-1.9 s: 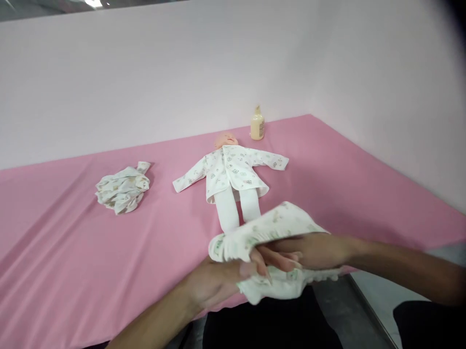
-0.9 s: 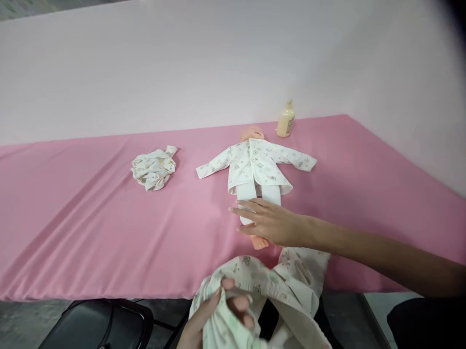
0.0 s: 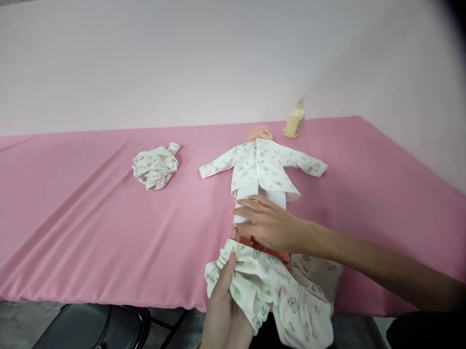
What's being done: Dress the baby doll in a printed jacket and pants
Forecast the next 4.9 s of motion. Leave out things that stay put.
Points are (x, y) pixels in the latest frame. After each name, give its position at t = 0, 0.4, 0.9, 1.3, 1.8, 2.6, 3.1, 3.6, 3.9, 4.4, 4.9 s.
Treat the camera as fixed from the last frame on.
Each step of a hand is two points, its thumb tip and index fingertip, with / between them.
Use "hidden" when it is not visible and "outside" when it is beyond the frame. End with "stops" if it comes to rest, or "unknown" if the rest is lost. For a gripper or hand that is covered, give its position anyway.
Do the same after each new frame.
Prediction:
white printed baby pants: (273, 291) (276, 280) (271, 276) (267, 271) (268, 273) (274, 272) (272, 265) (272, 262) (271, 265) (272, 262) (273, 262)
left hand: (237, 251)/(248, 234) (237, 238)/(237, 222) (240, 238)/(246, 228) (239, 239)/(239, 225) (241, 240)/(239, 224) (237, 240)/(241, 225) (231, 239)/(241, 224) (232, 236)/(244, 222) (232, 237)/(244, 223) (237, 251)/(243, 231) (249, 271)/(247, 268)
right hand: (253, 228)/(241, 233) (254, 236)/(235, 230) (262, 284)/(263, 257) (267, 269)/(268, 268) (270, 261)/(258, 257) (257, 254)/(243, 245) (251, 234)/(256, 234) (255, 251)/(254, 229) (265, 259)/(258, 251) (269, 232)/(264, 228) (259, 238)/(251, 219)

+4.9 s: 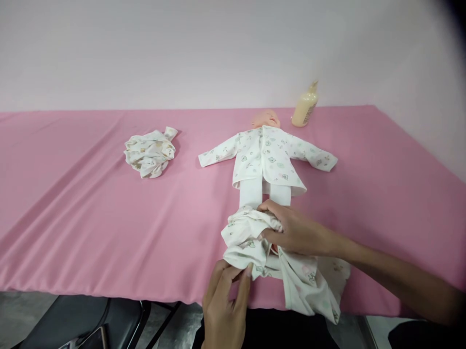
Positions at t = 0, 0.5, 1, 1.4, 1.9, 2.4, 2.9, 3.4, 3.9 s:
white printed baby pants: (280, 262) (284, 264) (264, 258) (271, 271) (273, 269) (281, 268) stops
left hand: (253, 270)/(252, 267) (249, 273)/(250, 257) (234, 251)/(239, 232) (242, 248)/(234, 210) (256, 256)/(239, 201) (244, 244)/(250, 211) (238, 245)/(247, 210) (243, 238)/(245, 208) (234, 240)/(243, 210)
right hand: (265, 235)/(256, 215) (272, 239)/(255, 225) (263, 270)/(250, 219) (275, 251)/(247, 217) (268, 252)/(252, 207) (261, 247)/(251, 232) (271, 242)/(247, 222) (271, 245)/(246, 217) (274, 257)/(260, 217)

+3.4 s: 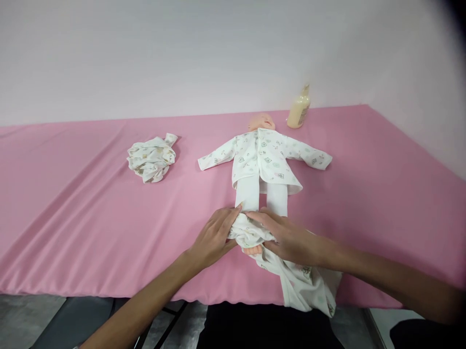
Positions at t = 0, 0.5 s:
right hand: (268, 241)/(243, 215) (270, 252)/(256, 214)

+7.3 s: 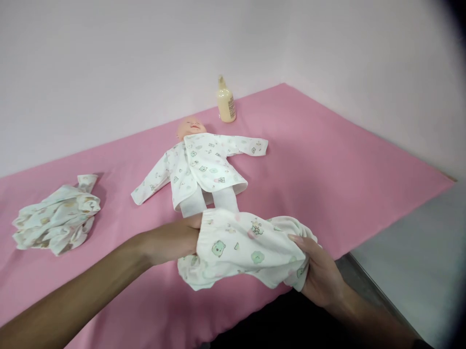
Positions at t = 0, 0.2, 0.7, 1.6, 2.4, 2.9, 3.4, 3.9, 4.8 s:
white printed baby pants: (248, 250) (242, 247) (246, 246) (243, 282) (227, 292) (235, 291) (225, 296) (247, 265) (243, 242)
left hand: (217, 236)/(230, 230) (200, 218)/(219, 219) (223, 249)/(228, 241) (223, 221)/(240, 228) (220, 225)/(239, 227) (221, 224)/(239, 225) (238, 222)/(249, 213) (233, 224)/(246, 217) (240, 208)/(250, 205)
right hand: (287, 236)/(270, 231) (281, 241)/(263, 233) (254, 244)/(239, 225) (248, 279)/(239, 299) outside/(230, 341) (248, 323)/(237, 331) outside/(225, 336) (275, 246)/(266, 229) (250, 233)/(252, 218)

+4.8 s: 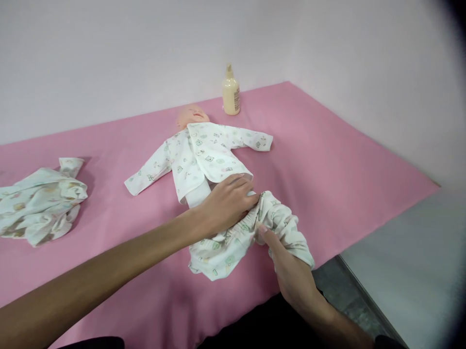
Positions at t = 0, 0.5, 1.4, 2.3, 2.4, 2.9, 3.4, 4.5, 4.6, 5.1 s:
white printed baby pants: (251, 236) (253, 233) (253, 236) (257, 236) (258, 237) (249, 234) (247, 233) (231, 226) (229, 227) (226, 220)
left hand: (246, 202)/(255, 199) (248, 206)/(257, 205) (269, 219)/(266, 197) (237, 225)/(257, 207) (234, 222)/(256, 205) (234, 208)/(248, 188) (238, 223)/(246, 200) (201, 222)/(199, 199) (193, 230)/(191, 209) (177, 203)/(173, 206)
right hand: (260, 227)/(260, 212) (268, 217)/(268, 205) (278, 214)/(271, 201) (270, 235)/(262, 215) (271, 242)/(265, 219) (265, 258)/(260, 225) (267, 254)/(261, 223) (260, 211)/(244, 190) (258, 208)/(242, 195) (252, 194)/(244, 191)

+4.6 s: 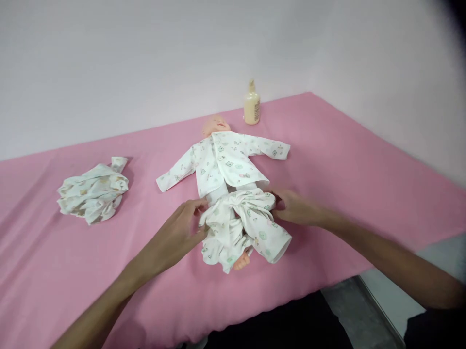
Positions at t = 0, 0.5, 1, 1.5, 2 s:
white printed baby pants: (242, 228) (240, 222) (239, 221) (239, 216) (240, 220)
left hand: (210, 227)/(209, 207) (198, 201)/(194, 203) (198, 202)/(200, 196) (204, 187)/(201, 187) (200, 200)/(204, 196)
right hand: (270, 213)/(256, 199) (266, 199)/(258, 196) (267, 193)/(258, 188) (258, 169)/(263, 175) (255, 169)/(257, 173)

